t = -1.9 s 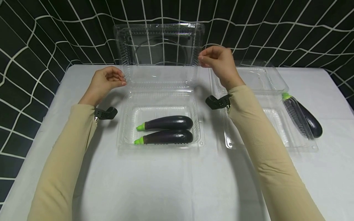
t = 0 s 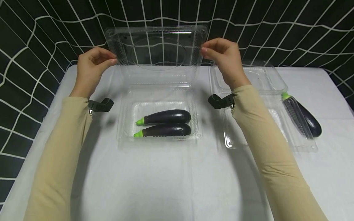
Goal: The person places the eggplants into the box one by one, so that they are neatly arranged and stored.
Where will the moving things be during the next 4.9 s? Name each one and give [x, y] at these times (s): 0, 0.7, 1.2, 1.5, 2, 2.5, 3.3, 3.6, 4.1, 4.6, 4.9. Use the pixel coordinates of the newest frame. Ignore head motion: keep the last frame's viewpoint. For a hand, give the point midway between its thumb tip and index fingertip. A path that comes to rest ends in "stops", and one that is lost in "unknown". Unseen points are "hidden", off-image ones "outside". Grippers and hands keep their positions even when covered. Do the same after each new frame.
clear plastic clamshell box: [159, 88] [159, 92] [159, 97] [159, 104] [160, 110] [160, 112] [160, 113] [160, 114] [159, 115] [157, 114] [155, 114]
left hand: [130, 63] [125, 69] [124, 77] [125, 83] [128, 98] [130, 111] [131, 138] [133, 139] [132, 140] [130, 138] [128, 137]
right hand: [207, 55] [210, 65] [213, 72] [212, 81] [210, 101] [207, 118] [205, 123] [205, 124] [205, 126] [203, 127] [201, 129]

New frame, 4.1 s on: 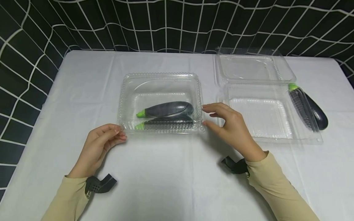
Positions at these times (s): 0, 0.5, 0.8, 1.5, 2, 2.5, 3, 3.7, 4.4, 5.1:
clear plastic clamshell box: [161, 104] [159, 103] [157, 103] [152, 102] [152, 101] [152, 101] [153, 100] [147, 92] stops
left hand: [134, 129] [131, 127] [129, 125] [126, 126] [126, 125] [127, 126] [126, 123] [123, 115] [123, 114] [166, 138]
right hand: [209, 116] [206, 118] [204, 119] [199, 122] [199, 122] [199, 121] [200, 119] [194, 108] [198, 105] [230, 100]

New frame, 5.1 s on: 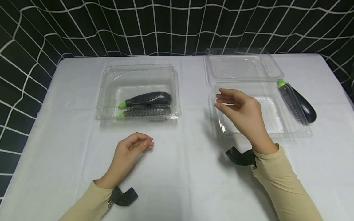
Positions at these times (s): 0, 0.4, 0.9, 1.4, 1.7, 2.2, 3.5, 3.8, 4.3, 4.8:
clear plastic clamshell box: [252, 94] [252, 94] [252, 94] [251, 94] [249, 95] [245, 96] hidden [244, 95] stops
purple eggplant with green stem: [298, 102] [298, 102] [298, 102] [298, 102] [298, 102] [298, 102] [301, 99] [301, 98] [304, 97] [307, 93]
left hand: [160, 139] [190, 143] [228, 119] [229, 111] [228, 112] [222, 114] unknown
right hand: [221, 98] [246, 96] [281, 96] [312, 96] [314, 97] [306, 101] [292, 101] [293, 102] [295, 102] [300, 99]

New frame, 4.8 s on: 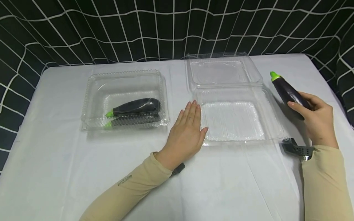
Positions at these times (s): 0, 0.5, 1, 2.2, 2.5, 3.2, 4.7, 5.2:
purple eggplant with green stem: [290, 95] [293, 95] [275, 100] [272, 112] [259, 119] [238, 127] [234, 128] [240, 131]
right hand: [288, 99] [291, 98] [275, 102] [269, 112] [257, 117] [240, 127] [242, 122] [264, 107]

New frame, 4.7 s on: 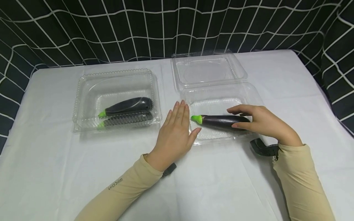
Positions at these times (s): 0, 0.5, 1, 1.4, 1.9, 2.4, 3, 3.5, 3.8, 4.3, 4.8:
clear plastic clamshell box: [216, 96] [216, 96] [216, 96] [216, 96] [218, 97] [219, 93] [222, 89] stops
left hand: [199, 116] [197, 95] [191, 83] [190, 83] [192, 83] [191, 83] [193, 83] [194, 85] [192, 84] [190, 77] [187, 76]
right hand: [233, 118] [253, 102] [260, 79] [251, 78] [250, 79] [252, 76] [255, 75] [256, 76] [257, 77] [255, 76] [252, 76]

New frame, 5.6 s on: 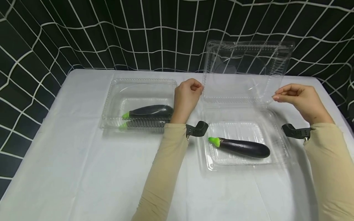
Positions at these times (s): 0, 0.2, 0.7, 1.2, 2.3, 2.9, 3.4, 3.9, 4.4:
clear plastic clamshell box: [244, 106] [243, 106] [244, 106] [239, 105] [240, 108] [240, 110] [241, 113] [245, 119] [245, 128]
left hand: [208, 89] [208, 87] [211, 84] [207, 85] [207, 88] [210, 79] [213, 84] [213, 96] [213, 120]
right hand: [272, 98] [272, 98] [274, 100] [272, 95] [304, 73] [308, 79] [312, 89] [314, 99] [308, 119]

